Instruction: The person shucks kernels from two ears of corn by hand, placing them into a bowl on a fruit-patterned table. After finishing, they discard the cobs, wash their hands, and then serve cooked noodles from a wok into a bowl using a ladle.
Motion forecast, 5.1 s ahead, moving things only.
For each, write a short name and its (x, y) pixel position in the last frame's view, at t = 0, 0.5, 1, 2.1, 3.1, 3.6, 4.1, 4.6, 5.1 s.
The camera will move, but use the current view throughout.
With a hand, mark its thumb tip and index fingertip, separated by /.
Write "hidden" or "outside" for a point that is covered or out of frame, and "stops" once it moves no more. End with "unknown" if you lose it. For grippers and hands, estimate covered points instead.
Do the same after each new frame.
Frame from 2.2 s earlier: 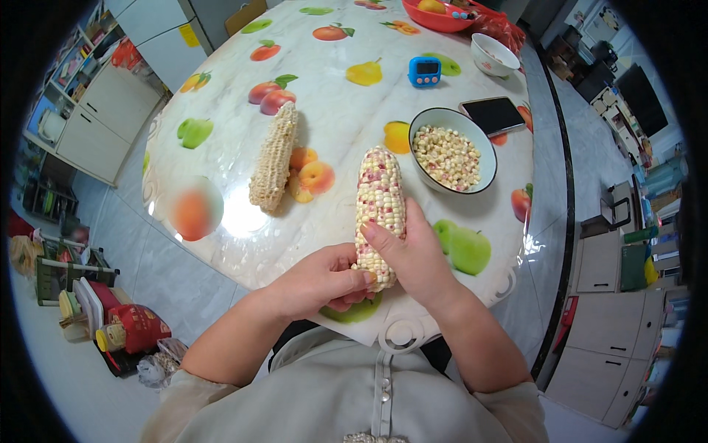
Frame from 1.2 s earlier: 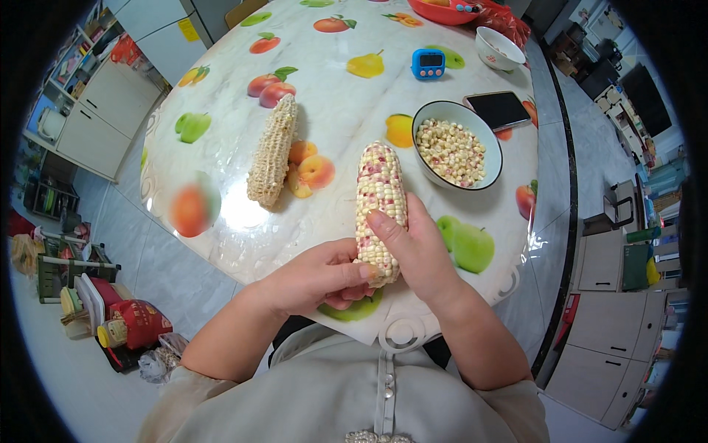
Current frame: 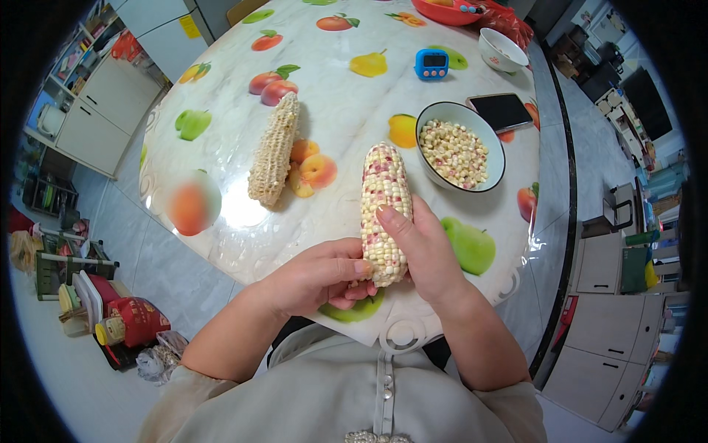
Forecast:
left hand: (357, 278)/(386, 259) (370, 270)/(385, 264) (373, 273)/(387, 267) (366, 272)/(387, 263) (352, 284)/(388, 265) (383, 268)/(390, 271) (378, 271)/(391, 268) (366, 274)/(385, 270) (366, 265)/(389, 263)

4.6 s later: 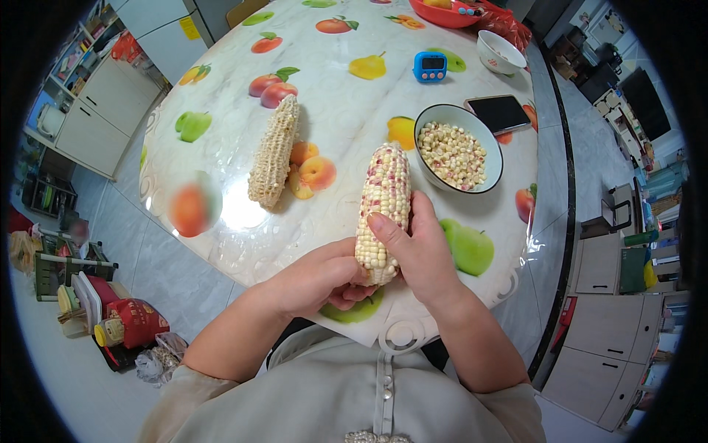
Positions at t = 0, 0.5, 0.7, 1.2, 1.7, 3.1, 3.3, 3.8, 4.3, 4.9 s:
white and purple ear of corn: (384, 214) (387, 215) (386, 213) (391, 212) (389, 212) (431, 263) (438, 252) (443, 254) (416, 220) (455, 258)
bare corn cob: (273, 152) (273, 152) (273, 152) (273, 152) hidden (277, 149) (239, 123) (234, 143) stops
left hand: (365, 275)/(384, 271) (365, 266)/(387, 264) (377, 266)/(390, 267) (357, 273)/(383, 258) (431, 82)/(444, 97) (281, 166)/(269, 126) (242, 150)/(236, 116) (306, 162)/(309, 124) (315, 229)/(339, 202) (418, 127)/(438, 117)
right hand: (377, 213)/(386, 203) (386, 208)/(389, 206) (385, 209)/(389, 205) (392, 206)/(390, 201) (389, 202)/(383, 203) (431, 279)/(429, 248) (434, 272)/(452, 230) (447, 268)/(449, 228) (422, 230)/(414, 202) (463, 277)/(457, 235)

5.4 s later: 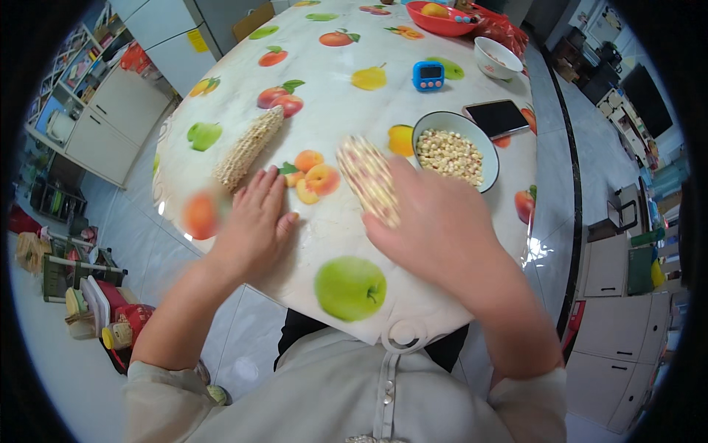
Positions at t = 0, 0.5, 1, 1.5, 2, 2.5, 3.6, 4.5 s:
white and purple ear of corn: (374, 188) (359, 125) (363, 130) stops
small bunch of corn crumbs: hidden hidden hidden (304, 245) hidden hidden hidden (293, 327)
left hand: (290, 217)/(280, 177) (309, 218)/(320, 184) (287, 221)/(303, 198) (270, 228)/(284, 211) (289, 246)/(308, 228) (304, 257)/(330, 219) (288, 320)/(309, 329) (303, 296)/(335, 310)
right hand: (390, 213)/(407, 187) (360, 141)/(367, 121) (356, 257)/(388, 207) (408, 238)/(424, 197) (313, 295)/(317, 245) (460, 263)/(478, 229) (334, 304)/(306, 265) (364, 325)/(350, 286)

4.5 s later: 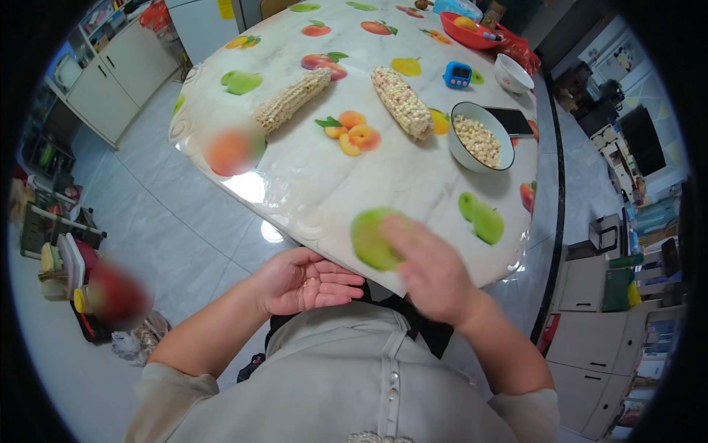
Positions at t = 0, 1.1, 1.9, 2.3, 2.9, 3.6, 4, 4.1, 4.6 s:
bare corn cob: (291, 101) (291, 101) (291, 101) (291, 101) (291, 101) (302, 105) (127, 131) (95, 176) (51, 280)
small bunch of corn crumbs: (306, 286) (343, 282) (362, 285) hidden hidden hidden hidden hidden hidden
left hand: (323, 252)/(354, 270) (347, 244)/(362, 262) (374, 251)/(380, 280) (346, 275)/(364, 292) (274, 189)/(276, 212) (296, 119)/(275, 135) (116, 126)/(131, 175) (88, 172)/(106, 221) (47, 285)/(76, 308)
right hand: (395, 276)/(388, 234) (432, 293)/(425, 283) (481, 291)/(482, 287) (439, 297)/(440, 288) (328, 270)/(327, 264) (397, 133)/(384, 127) (325, 74)/(321, 77) (323, 82)/(324, 85) (315, 86)/(319, 88)

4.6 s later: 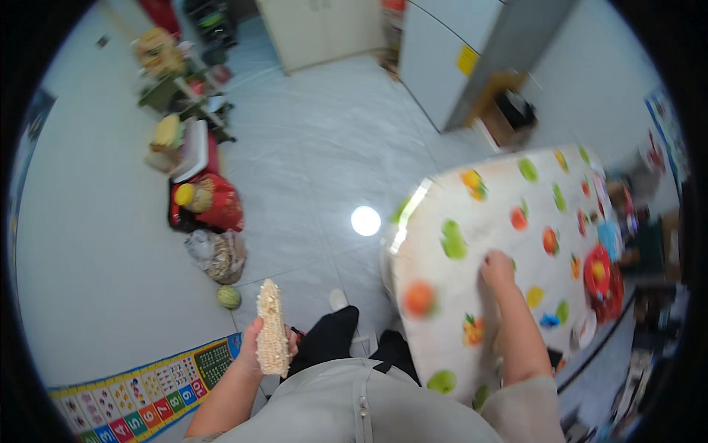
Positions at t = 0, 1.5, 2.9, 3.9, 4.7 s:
bare corn cob: (271, 329) (197, 42) (205, 39) (213, 50) (213, 50)
left hand: (251, 314)/(279, 342) (187, 36)/(194, 31) (201, 33)/(203, 33) (203, 51)/(205, 52) (216, 40)/(216, 40)
right hand: (484, 260)/(485, 260) (243, 14)/(240, 15) outside (234, 7)/(234, 5) outside

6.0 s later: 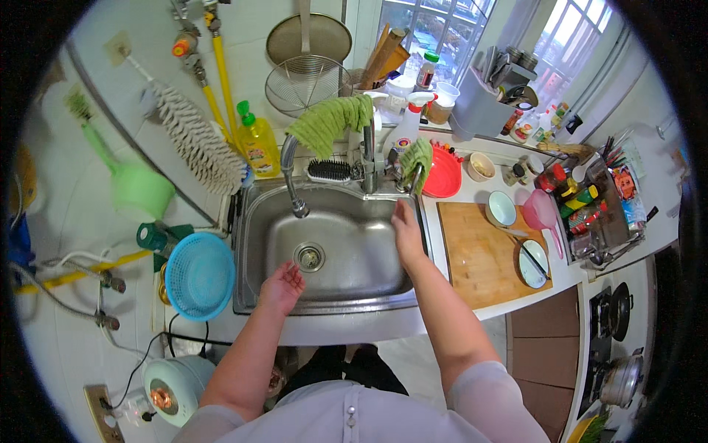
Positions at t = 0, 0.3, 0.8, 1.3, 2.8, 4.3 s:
gray chenille hand towel: (197, 138) (197, 138) (197, 138) (197, 138) (185, 183) (246, 134)
left hand: (282, 265)/(291, 263) (285, 238)/(293, 235) (301, 220)/(310, 219) (291, 219)/(303, 219) (182, 192)/(199, 164) (400, 265)/(394, 255)
right hand: (395, 215)/(398, 200) (392, 162)/(394, 157) (292, 233)/(291, 222) (292, 238)/(290, 225) (205, 193)/(214, 156) (516, 407)/(515, 400)

